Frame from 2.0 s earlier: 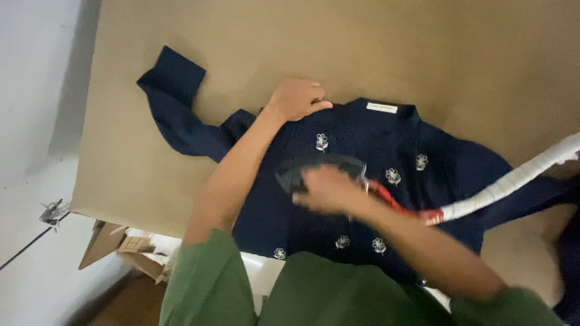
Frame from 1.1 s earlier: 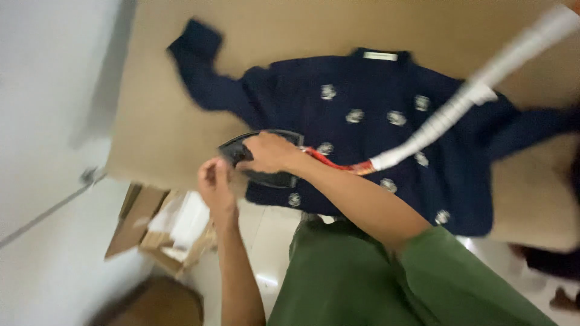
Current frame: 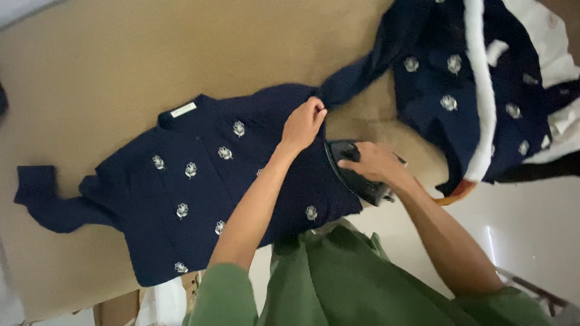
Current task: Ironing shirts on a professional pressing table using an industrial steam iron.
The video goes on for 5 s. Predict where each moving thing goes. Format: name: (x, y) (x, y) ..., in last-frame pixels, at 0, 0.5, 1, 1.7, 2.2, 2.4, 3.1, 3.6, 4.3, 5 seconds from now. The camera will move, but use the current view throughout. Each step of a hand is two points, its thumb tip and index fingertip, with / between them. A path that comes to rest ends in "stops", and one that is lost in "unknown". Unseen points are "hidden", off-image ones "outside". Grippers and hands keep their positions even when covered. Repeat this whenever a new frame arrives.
black steam iron: (362, 170) (337, 149) (273, 157) (379, 132) (371, 136) (371, 136) (371, 136) (371, 136) (367, 106) (307, 82)
navy shirt with white flowers: (231, 186) (241, 191) (236, 190) (239, 181) (246, 199) (220, 123) (218, 123) (194, 117) (190, 114) (190, 112)
left hand: (326, 111)/(321, 107) (251, 100)/(243, 102) (252, 89)/(242, 97) (138, 150)/(122, 149) (134, 133)/(136, 141) (66, 16)/(67, 27) (166, 135)/(173, 131) (326, 167)/(323, 145) (337, 155)/(333, 152) (350, 156)/(346, 153)
right hand: (338, 163)/(352, 157) (322, 146)/(339, 137) (238, 174)/(251, 161) (355, 112)/(372, 92) (277, 78)/(288, 77) outside (352, 72)/(358, 55) (316, 116)/(321, 81) (352, 73)/(365, 83) (277, 59)/(292, 53)

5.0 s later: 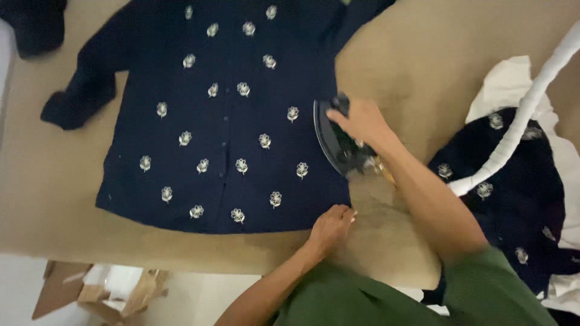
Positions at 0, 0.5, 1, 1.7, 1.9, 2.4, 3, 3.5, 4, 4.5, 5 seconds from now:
black steam iron: (344, 136) (340, 143) (333, 216) (279, 240) (294, 250) (244, 121) (236, 121) (227, 219) (180, 215) (143, 205) (160, 225)
navy shirt with white flowers: (227, 113) (228, 121) (238, 115) (238, 115) (238, 115) (238, 115) (238, 115) (234, 123) (203, 128) (160, 108) (225, 100)
left hand: (354, 218)/(352, 214) (353, 229)/(357, 220) (244, 248)/(224, 224) (220, 227)/(221, 211) (215, 225)/(219, 223) (227, 226)/(232, 217) (211, 245)/(216, 231) (125, 196)/(124, 201) (106, 195)/(97, 193) (87, 156)/(85, 153) (142, 20)/outside
right hand: (328, 110)/(343, 108) (325, 115)/(345, 116) (303, 230)/(319, 209) (242, 270)/(256, 243) (254, 273)/(272, 248) (208, 97)/(233, 97) (206, 103)/(226, 99) (176, 233)/(203, 211) (126, 225)/(152, 206) (78, 217)/(109, 200) (111, 214)/(133, 234)

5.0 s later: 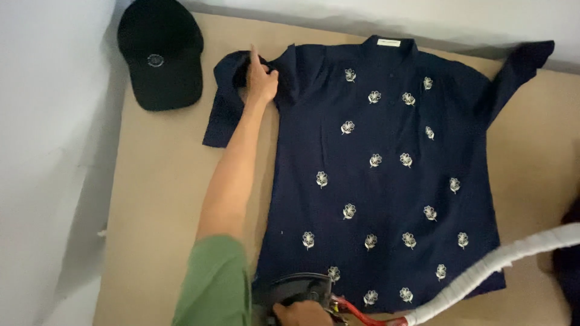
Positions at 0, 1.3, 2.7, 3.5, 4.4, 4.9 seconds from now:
black steam iron: (295, 299) (358, 254) outside (521, 211) (577, 213) outside
navy shirt with white flowers: (385, 168) (395, 185) (395, 185) (395, 185) (395, 185) (359, 168)
left hand: (274, 71)/(250, 44) (213, 280)/(208, 277) (252, 281)/(234, 280) (474, 325)/(480, 290) (481, 313)/(479, 290) (272, 251)/(253, 251)
right hand: (274, 302)/(296, 322) (315, 208)/(327, 202) outside/(348, 303) (432, 164)/(449, 168) (496, 171)/(504, 171) (486, 252)/(497, 243)

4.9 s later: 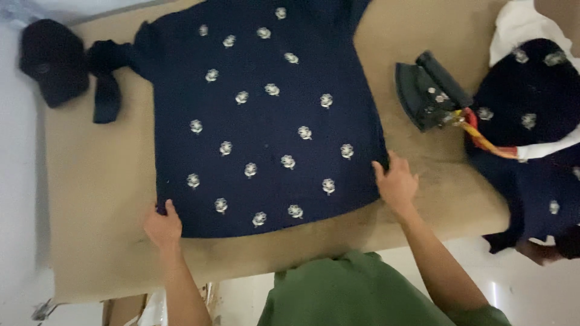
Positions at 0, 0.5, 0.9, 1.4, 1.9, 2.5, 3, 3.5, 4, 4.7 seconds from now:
black steam iron: (430, 92) (430, 92) (430, 92) (430, 92) (430, 92) (430, 92) (430, 92) (430, 92) (430, 92) (347, 45)
navy shirt with white flowers: (261, 118) (275, 239) (260, 201) (268, 258) outside outside outside outside hidden hidden
navy shirt with white flowers: (527, 145) (527, 145) (527, 145) (527, 145) (527, 145) (527, 145) (527, 145) (527, 145) (527, 145) (447, 191)
right hand: (376, 161)/(391, 151) (407, 313)/(415, 290) (336, 188)/(343, 170) outside outside outside outside outside (486, 222)/(496, 216) (381, 221)/(380, 212)

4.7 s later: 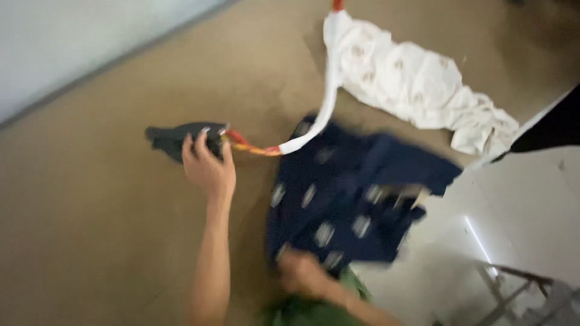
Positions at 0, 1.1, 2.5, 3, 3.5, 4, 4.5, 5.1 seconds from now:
black steam iron: (188, 143) (172, 140) stops
navy shirt with white flowers: (349, 199) (233, 302) outside outside (161, 306) (157, 309) (150, 313) (156, 303)
left hand: (229, 142)/(209, 130) (246, 322)/(234, 313) outside (120, 294)/(114, 300) (120, 293)/(123, 300) (108, 289)/(112, 303) (80, 306)/(86, 306) (196, 257)/(173, 249)
right hand: (287, 263)/(286, 254) (340, 227)/(332, 220) (332, 284)/(322, 278) (313, 201)/(322, 190) (318, 229)/(316, 214) (293, 175)/(299, 170) (289, 180)/(287, 171) (299, 149)/(310, 165)

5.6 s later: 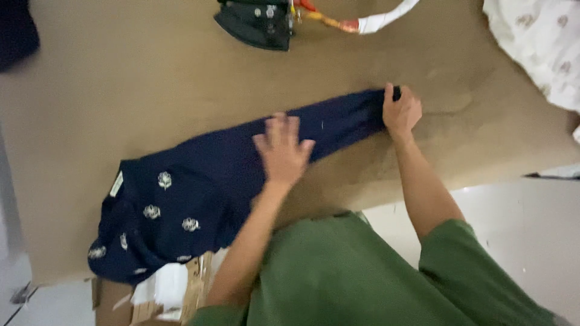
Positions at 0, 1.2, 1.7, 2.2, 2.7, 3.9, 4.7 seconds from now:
black steam iron: (256, 22) (303, 39) (392, 107) (297, 176) (286, 110) (281, 134) (363, 22)
navy shirt with white flowers: (199, 190) (194, 194) (194, 194) (194, 194) (211, 190) (208, 196) (272, 158)
left hand: (311, 143)/(295, 120) (350, 131)/(340, 104) (349, 137)/(338, 103) (247, 204)/(240, 181) (156, 164)/(147, 170) (132, 251)/(115, 260) (307, 163)/(286, 152)
right hand: (389, 86)/(397, 98) (300, 26)/(317, 24) (376, 91)/(406, 95) (273, 198)/(282, 174) (264, 99)/(290, 102) (259, 132)/(289, 124) (320, 58)/(324, 47)

